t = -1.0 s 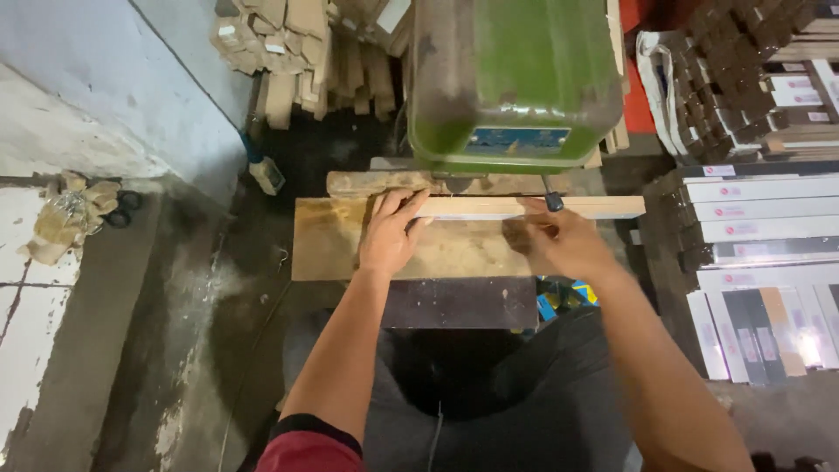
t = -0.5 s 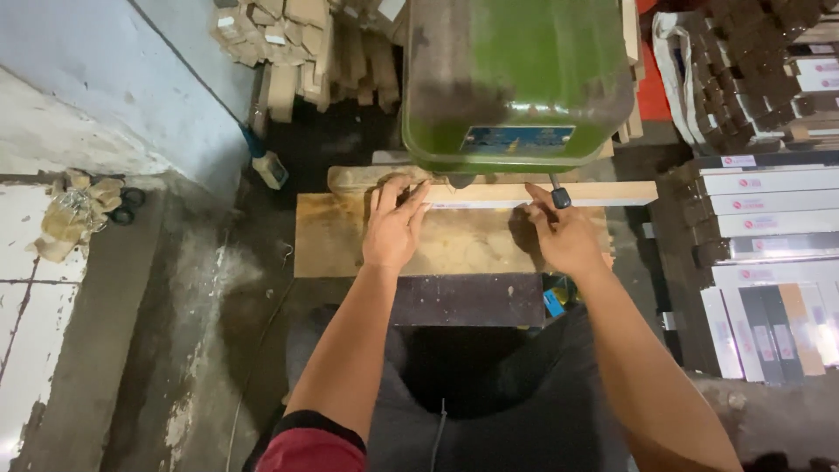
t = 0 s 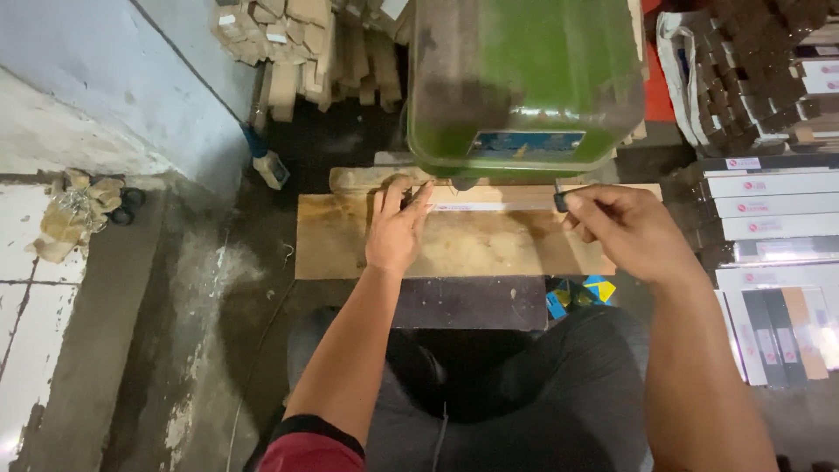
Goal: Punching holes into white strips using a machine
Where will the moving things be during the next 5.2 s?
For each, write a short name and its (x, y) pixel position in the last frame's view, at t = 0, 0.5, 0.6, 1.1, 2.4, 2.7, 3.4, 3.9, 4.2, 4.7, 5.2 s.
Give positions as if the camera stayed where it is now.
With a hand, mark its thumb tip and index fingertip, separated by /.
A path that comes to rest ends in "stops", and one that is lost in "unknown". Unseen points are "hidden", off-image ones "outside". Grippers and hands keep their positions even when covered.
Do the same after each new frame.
wooden strip with white face: (532, 197) (534, 197) (534, 198) (527, 197) (383, 204) (381, 204) (380, 204) (379, 204) (377, 204) (380, 198) (380, 197)
machine lever with black knob: (562, 201) (588, 182) (597, 177) (559, 200) (559, 200) (559, 200) (565, 204) (572, 188) (553, 200) (567, 202) (570, 190)
left hand: (421, 209)/(434, 187) (427, 208)/(433, 186) (428, 208)/(433, 187) (428, 209)/(432, 186) (444, 220)/(440, 190) (440, 220)/(437, 192) (442, 218)/(440, 192) (440, 217)/(440, 192) (441, 213)/(441, 190) (443, 206)/(444, 184) (442, 202)/(441, 183)
right hand: (570, 199)/(563, 220) (539, 178)/(568, 173) (541, 178)/(574, 167) (639, 214)/(638, 183) (484, 220)/(502, 193) (482, 217)/(505, 190) (568, 200)/(561, 206) (528, 151)/(539, 151) (559, 185)/(558, 212) (572, 192)/(561, 218) (531, 169)/(543, 181)

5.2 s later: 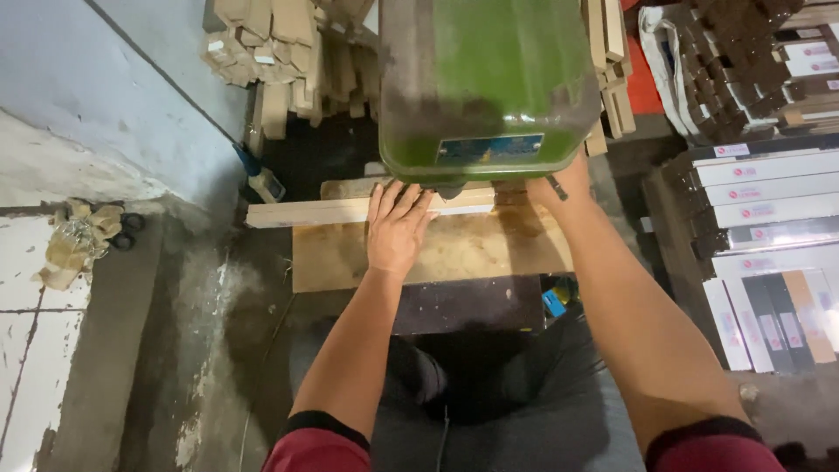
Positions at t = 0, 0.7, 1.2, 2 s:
wooden strip with white face: (371, 208) (369, 211) (357, 220) (738, 446)
left hand: (432, 209)/(430, 191) (434, 220)/(431, 192) (365, 234)/(364, 209) outside
right hand: (518, 171)/(532, 181) (588, 240)/(558, 243) (572, 311)/(556, 302) outside

